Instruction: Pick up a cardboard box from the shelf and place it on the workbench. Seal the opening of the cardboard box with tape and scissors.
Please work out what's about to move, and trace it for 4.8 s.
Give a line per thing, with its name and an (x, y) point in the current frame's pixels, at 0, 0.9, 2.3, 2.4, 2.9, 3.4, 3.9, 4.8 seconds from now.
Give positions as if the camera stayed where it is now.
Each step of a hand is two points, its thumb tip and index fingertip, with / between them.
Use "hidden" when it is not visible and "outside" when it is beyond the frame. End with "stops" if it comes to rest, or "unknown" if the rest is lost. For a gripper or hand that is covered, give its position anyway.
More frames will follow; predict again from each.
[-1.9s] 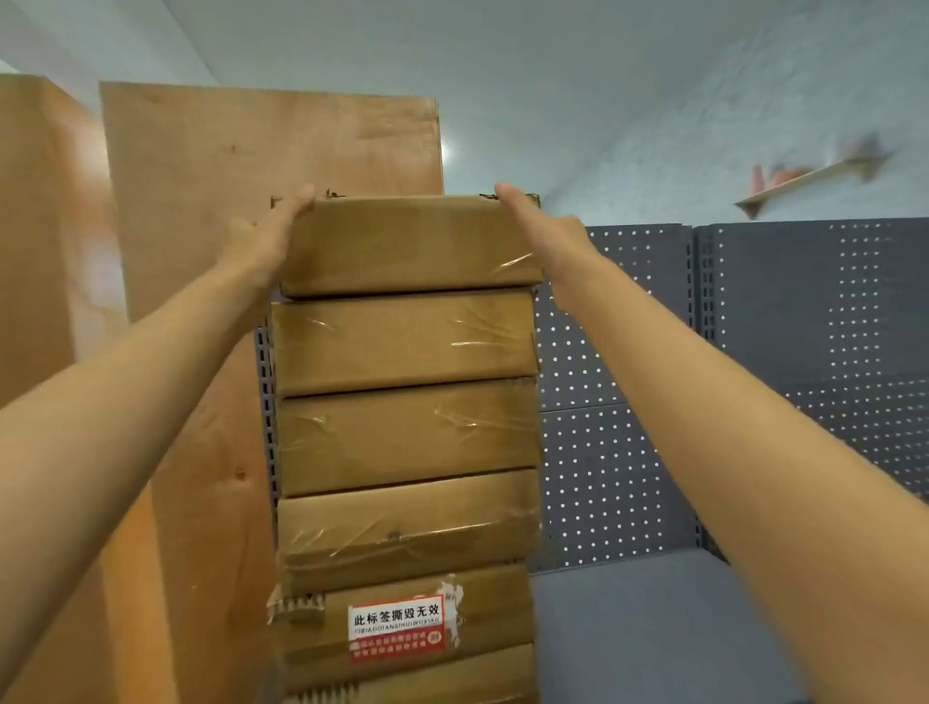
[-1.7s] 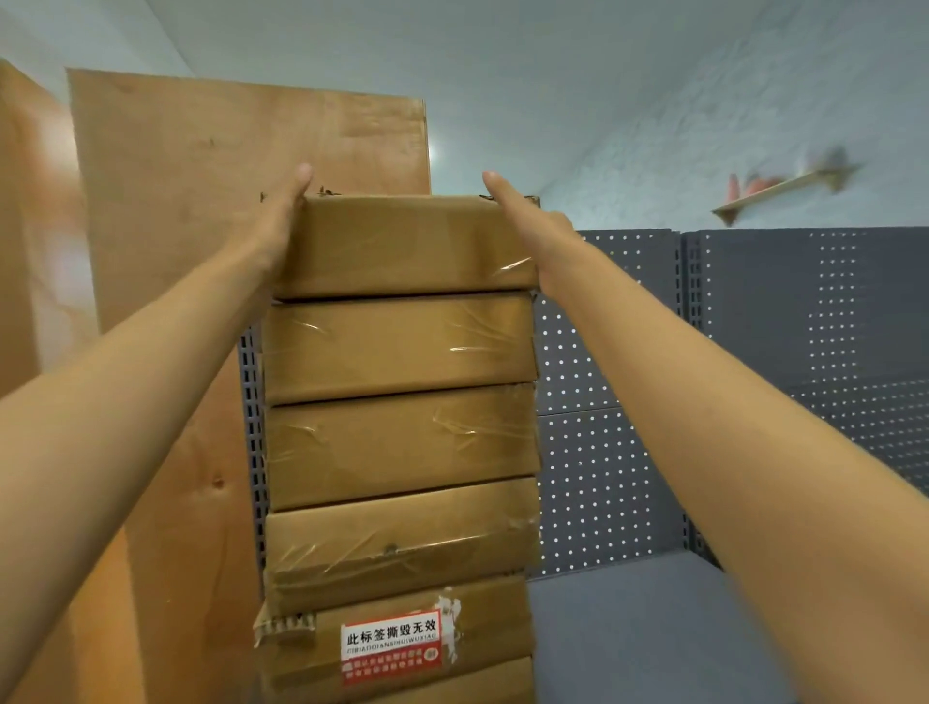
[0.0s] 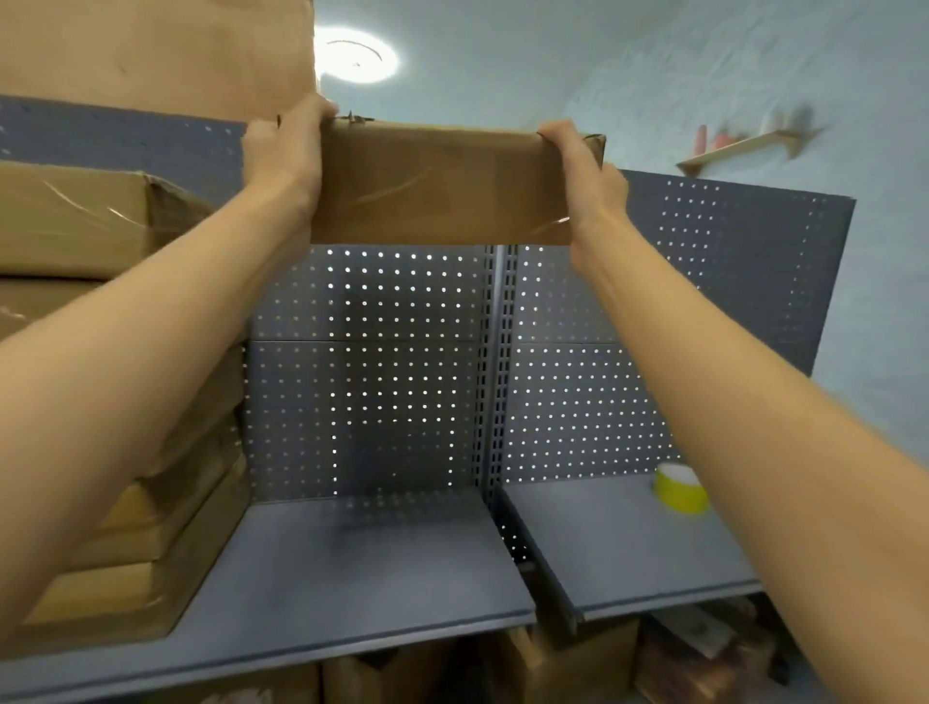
cardboard box with white shipping label: (447, 183) (580, 361) (561, 503) stops
left hand: (336, 91)/(318, 124) (512, 337)/(487, 336) (498, 499)/(481, 485) (511, 499)/(490, 478) (532, 548)/(509, 492) (531, 538)/(507, 496) (529, 540)/(513, 498) (520, 537)/(516, 514)
right hand: (535, 129)/(552, 164) (666, 346)/(668, 350) (629, 484)/(648, 456) (607, 482)/(615, 453) (536, 535)/(524, 490) (528, 531)/(512, 495) (533, 526)/(515, 495) (534, 521)/(520, 507)

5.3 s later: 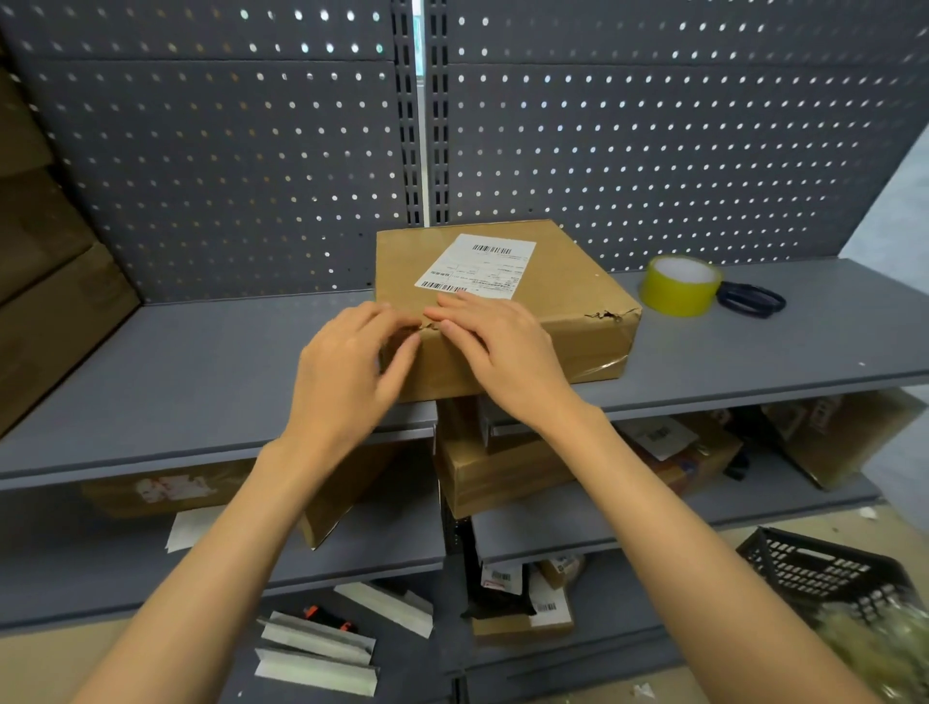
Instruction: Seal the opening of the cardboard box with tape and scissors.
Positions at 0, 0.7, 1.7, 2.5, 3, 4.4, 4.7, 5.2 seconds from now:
yellowish roll of packing tape: (681, 284) (681, 284) (681, 284) (681, 276) (691, 229) (373, 275) (371, 280) (391, 330)
scissors with dark blue handles: (745, 298) (745, 298) (745, 298) (747, 284) (769, 242) (496, 279) (544, 286) (544, 286)
left hand: (420, 336)/(415, 323) (572, 272)/(551, 269) (725, 281)/(702, 280) (710, 286)/(701, 284) (722, 249)/(723, 243) (377, 260)/(371, 277) (378, 264)/(376, 281) (398, 313)/(396, 332)
right hand: (440, 319)/(424, 301) (653, 288)/(660, 279) (772, 285)/(770, 273) (744, 294)/(770, 295) (751, 251)/(776, 249) (509, 274)/(540, 292) (444, 206)/(425, 205) (389, 242)/(377, 254)

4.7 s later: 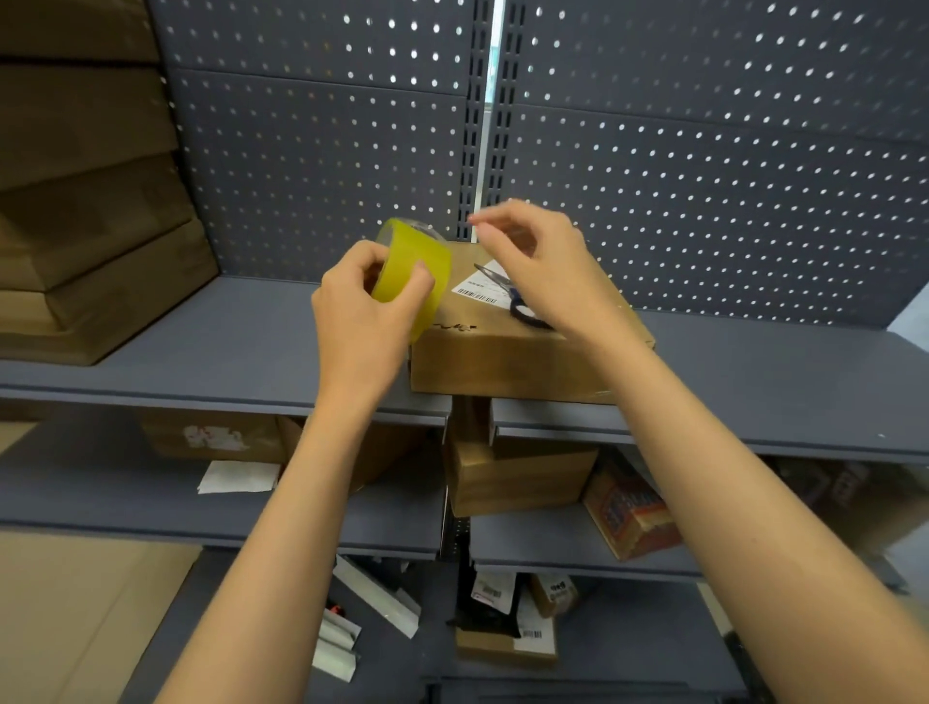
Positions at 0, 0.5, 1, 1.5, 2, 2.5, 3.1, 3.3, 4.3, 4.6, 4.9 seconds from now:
yellowish roll of packing tape: (412, 277) (421, 321) (437, 358) (426, 405) (435, 406) (436, 419) (437, 409) (435, 409) (431, 416) (429, 431) (429, 430)
left hand: (419, 264)/(415, 278) (428, 306)/(424, 321) (446, 345)/(440, 359) (434, 355)/(445, 367) (450, 363)/(455, 378) (435, 357)/(446, 382) (440, 346)/(450, 370) (437, 346)/(449, 369) (442, 372)/(452, 392) (441, 386)/(440, 403) (446, 384)/(410, 355)
right hand: (483, 224)/(468, 221) (432, 247)/(420, 256) (436, 295)/(430, 301) (431, 272)/(429, 281) (447, 254)/(443, 261) (437, 258)/(436, 263) (438, 273)/(438, 280) (434, 281)/(439, 285) (424, 305)/(412, 284) stops

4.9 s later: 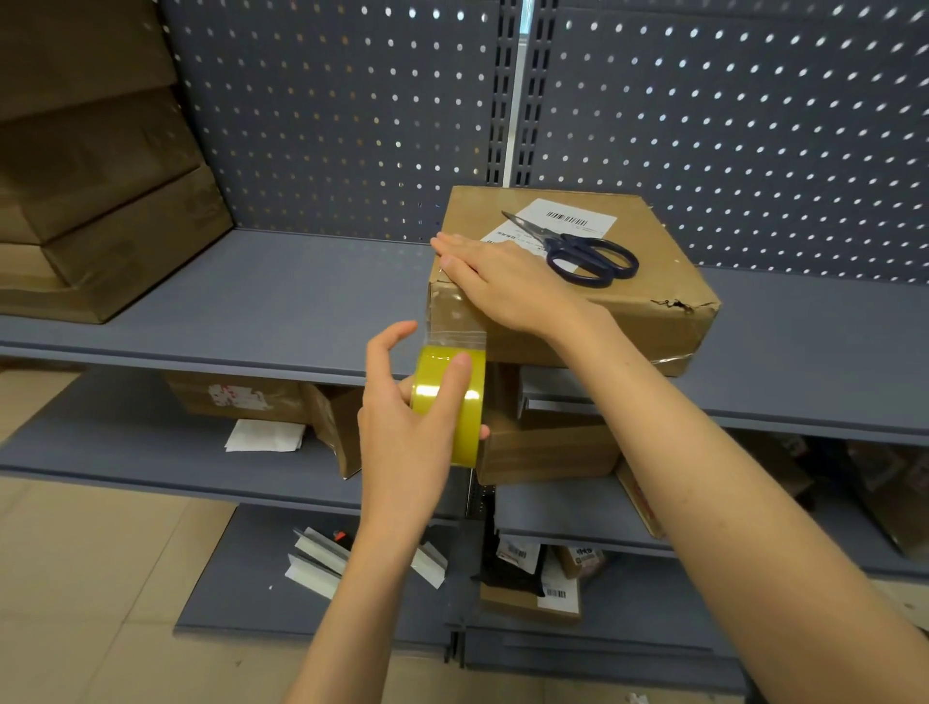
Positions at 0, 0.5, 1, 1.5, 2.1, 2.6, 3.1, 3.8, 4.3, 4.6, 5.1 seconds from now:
scissors with dark blue handles: (573, 251) (573, 251) (573, 251) (573, 251) (563, 251) (558, 268) (605, 349) (565, 361) (553, 354) (550, 351) (545, 366)
left hand: (468, 353)/(427, 317) (465, 354)/(432, 312) (465, 345)/(449, 319) (457, 334)/(441, 313) (459, 335)/(435, 313) (458, 338)/(434, 316) (457, 337)/(434, 316) (461, 338)/(437, 318) (456, 340)/(439, 317) (454, 339)/(437, 316) (448, 347)/(432, 329)
right hand: (447, 259)/(433, 237) (447, 257)/(435, 235) (447, 255)/(435, 234) (502, 190)/(487, 205) (585, 244)/(595, 258) (552, 282)/(571, 263) (577, 376)/(621, 354) (545, 379)/(566, 375) (539, 377)/(558, 372) (540, 379)/(561, 371) (530, 387)/(556, 382)

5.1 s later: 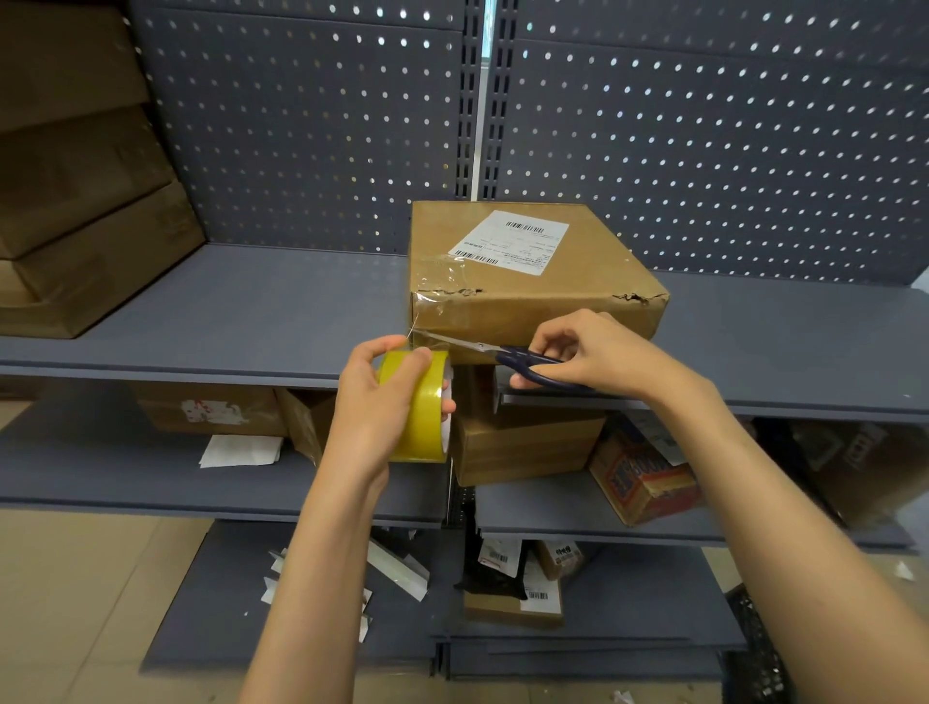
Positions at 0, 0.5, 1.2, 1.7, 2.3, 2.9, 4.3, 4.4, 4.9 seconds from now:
yellowish roll of packing tape: (415, 405) (421, 407) (382, 397) (431, 382) (489, 374) (539, 374) (473, 369) (445, 389) (468, 348)
scissors with dark blue handles: (517, 360) (506, 356) (454, 303) (581, 230) (674, 270) (676, 334) (688, 337) stops
left hand: (426, 345)/(411, 330) (430, 346)/(414, 329) (381, 334)/(368, 308) (439, 320)/(426, 297) (505, 315)/(489, 289) (558, 318)/(541, 292) (486, 346)/(498, 352) (464, 334)/(479, 354) (479, 305)/(498, 313)
right hand: (504, 381)/(527, 376) (497, 380)/(516, 369) (464, 346)/(465, 335) (577, 241)/(594, 248) (673, 275)/(695, 279) (686, 325)/(698, 335) (464, 263)/(465, 284) (456, 228)/(461, 252) (445, 194)/(448, 202)

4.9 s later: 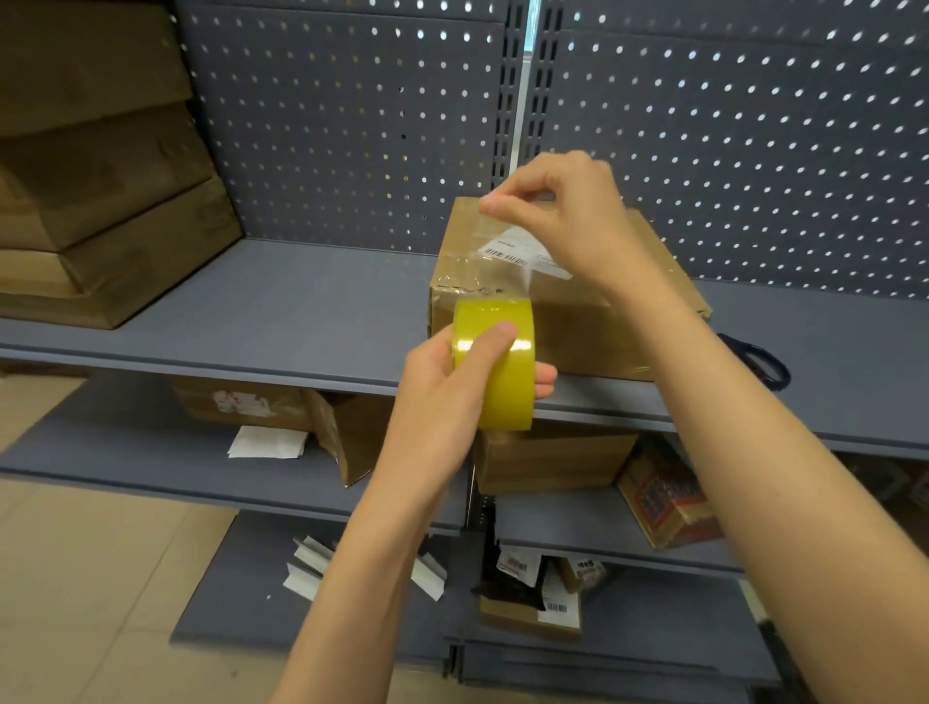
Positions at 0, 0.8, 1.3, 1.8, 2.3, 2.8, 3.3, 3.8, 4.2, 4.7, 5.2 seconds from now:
yellowish roll of packing tape: (493, 363) (485, 372) (490, 374) (475, 414) (475, 413) (475, 412) (469, 414) (471, 413) (472, 414) (477, 417) (481, 420)
scissors with dark blue handles: (755, 361) (755, 361) (755, 361) (755, 361) (755, 361) (755, 361) (755, 361) (755, 361) (755, 361) (732, 354) (729, 349)
left hand: (507, 318)/(528, 327) (500, 325)/(517, 333) (504, 336)/(520, 334) (485, 367)/(506, 395) (490, 360)/(462, 323) (487, 361)/(463, 324) (479, 353)/(471, 332) (478, 351)/(468, 329) (481, 351)/(461, 327) (493, 355)/(470, 328) (496, 359)/(475, 332)
right hand: (478, 196)/(481, 205) (471, 253)/(488, 208) (479, 272)/(462, 260) (483, 275)/(463, 258) (478, 277)/(461, 258) (479, 275)/(462, 257) (480, 273)/(461, 255) (481, 266)/(464, 245) (702, 262)/(681, 260) (744, 354)/(757, 360) (736, 352)/(757, 357)

